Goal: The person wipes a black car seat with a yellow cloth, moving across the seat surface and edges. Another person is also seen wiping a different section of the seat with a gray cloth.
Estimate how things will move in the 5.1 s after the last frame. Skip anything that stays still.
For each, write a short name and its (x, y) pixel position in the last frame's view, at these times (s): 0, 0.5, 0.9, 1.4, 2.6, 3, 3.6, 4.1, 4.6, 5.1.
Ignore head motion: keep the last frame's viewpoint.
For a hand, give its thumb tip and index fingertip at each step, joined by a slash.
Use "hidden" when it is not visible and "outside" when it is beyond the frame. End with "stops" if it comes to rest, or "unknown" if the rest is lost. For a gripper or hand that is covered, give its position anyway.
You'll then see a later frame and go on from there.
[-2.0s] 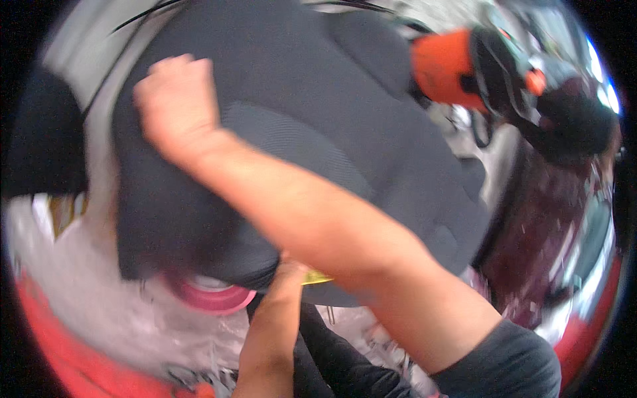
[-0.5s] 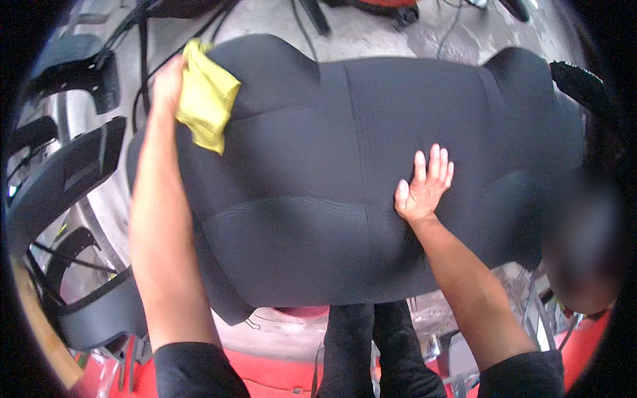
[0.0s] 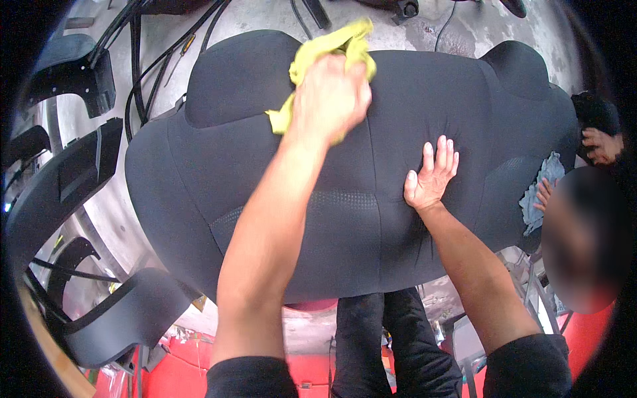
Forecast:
yellow cloth: (323, 65) (281, 115) (343, 138) (286, 176) (273, 213) (373, 231) (382, 303) (394, 297) (448, 190) (412, 240)
left hand: (362, 84)/(358, 74) (285, 148)/(310, 125) (388, 152)/(400, 125) (323, 180)/(318, 158) (327, 148)/(292, 117) (383, 231)/(383, 223) (385, 306)/(391, 295) (365, 266)/(359, 258) (365, 263)/(361, 253) (371, 267)/(366, 256)
right hand: (411, 170)/(428, 141) (416, 167)/(433, 139) (408, 163)/(424, 136) (410, 156)/(425, 132) (420, 252)/(435, 234) (419, 245)/(432, 231) (425, 248)/(436, 237) (388, 286)/(417, 277) (457, 171)/(463, 153) (422, 218)/(416, 214)

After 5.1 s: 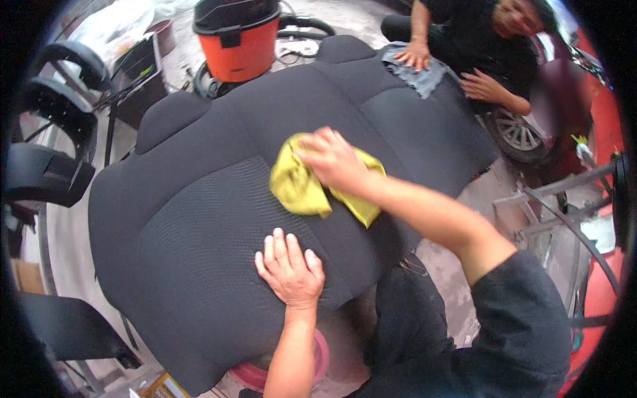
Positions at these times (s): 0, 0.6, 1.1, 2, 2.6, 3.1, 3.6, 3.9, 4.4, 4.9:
yellow cloth: (314, 179) (294, 120) (287, 148) (329, 228) stops
left hand: (306, 251)/(289, 237) (303, 252)/(289, 238) (301, 251)/(288, 236) (304, 249)/(288, 237) (302, 252)/(285, 239) (303, 247)/(288, 239) (302, 246)/(296, 246) (294, 244)/(290, 239) (294, 252)/(293, 246) (291, 265)/(280, 256)
right hand: (315, 164)/(300, 154) (293, 111)/(291, 109) (287, 124)/(276, 121) (304, 72)/(304, 71) (250, 92)/(252, 91) (299, 93)/(295, 98) (445, 294)/(450, 287) (419, 326)/(408, 328) (357, 325)/(357, 302) (371, 177)/(378, 152)

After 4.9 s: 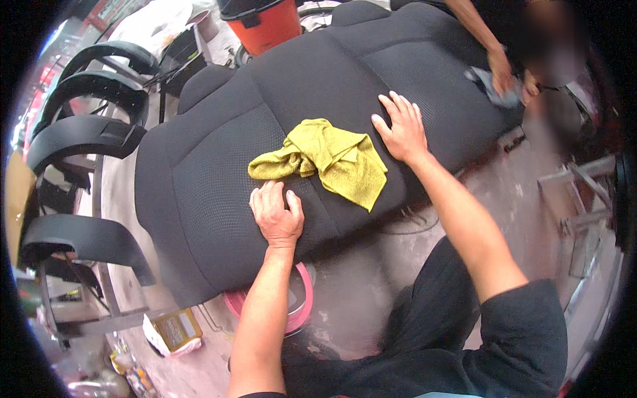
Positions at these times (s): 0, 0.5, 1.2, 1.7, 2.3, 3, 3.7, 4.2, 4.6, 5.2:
yellow cloth: (323, 159) (329, 150) (271, 60) (306, 124) (305, 119) stops
left hand: (289, 193)/(280, 184) (350, 164)/(312, 128) (271, 56)/(257, 58) (314, 141)/(308, 97) (325, 40)/(321, 41) (334, 35)/(331, 37) (302, 76)/(306, 83) (302, 332)/(309, 339) (214, 306)/(225, 317) (328, 83)/(314, 69)
right hand: (376, 119)/(384, 96) (381, 125)/(382, 101) (405, 132)/(401, 113) (408, 135)/(404, 112) (406, 139)/(402, 116) (405, 138)/(401, 116) (411, 136)/(407, 116) (408, 127)/(406, 110) (409, 127)/(406, 111) (376, 100)/(390, 82)

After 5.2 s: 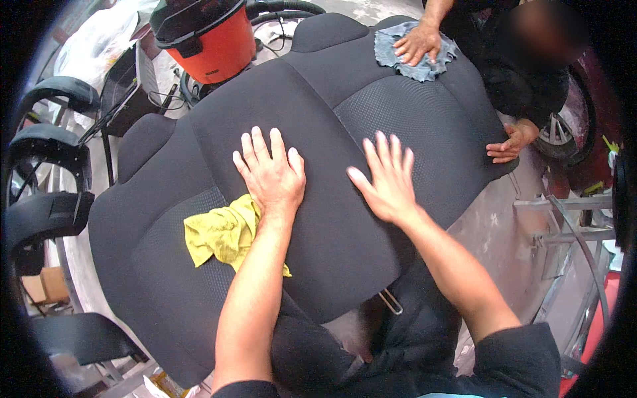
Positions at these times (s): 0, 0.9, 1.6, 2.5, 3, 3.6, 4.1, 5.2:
yellow cloth: (227, 234) (227, 234) (234, 77) (337, 267) (333, 136) (251, 145) (386, 320) (342, 327)
left hand: (291, 148)/(272, 128) (285, 155)/(269, 137) (238, 66)/(230, 57) (316, 288)/(298, 248) (350, 163)/(334, 143) (256, 153)/(248, 132) (374, 337)/(386, 317) (323, 346)/(330, 327)
right hand: (352, 170)/(369, 138) (441, 268)/(438, 255) (432, 188)/(450, 172) (429, 183)/(447, 169) (428, 185)/(446, 170) (432, 178)/(450, 165) (427, 178)/(443, 165) (434, 178)/(447, 165)

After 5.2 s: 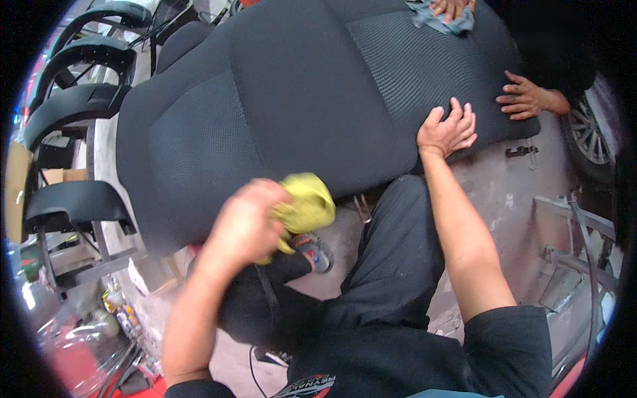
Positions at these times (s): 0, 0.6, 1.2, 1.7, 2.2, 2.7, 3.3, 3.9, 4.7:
yellow cloth: (299, 207) (225, 129) (231, 127) (233, 124) (231, 127) (234, 127) (228, 130) (228, 127) (235, 125)
left hand: (273, 220)/(285, 200) (250, 146)/(233, 127) (251, 148)/(235, 128) (253, 147)/(236, 126) (251, 148)/(235, 128) (254, 152)/(237, 130) (250, 154)/(233, 133) (250, 151)/(234, 130) (254, 151)/(238, 129)
right hand: (439, 108)/(454, 100) (404, 92)/(411, 81) (402, 57)/(400, 57) (440, 220)/(430, 217) (318, 100)/(344, 61) (301, 12)/outside (398, 67)/(393, 66) (408, 138)/(410, 108) (370, 41)/(370, 40)

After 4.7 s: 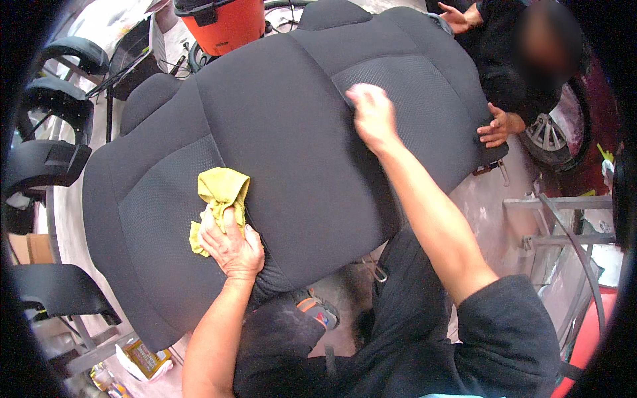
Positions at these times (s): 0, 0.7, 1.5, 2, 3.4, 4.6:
right hand: (358, 96)/(355, 95) (409, 214)/(402, 178) (350, 330)/(331, 319) (343, 323)/(326, 316) (269, 238)/(269, 232) (315, 283)/(319, 267)

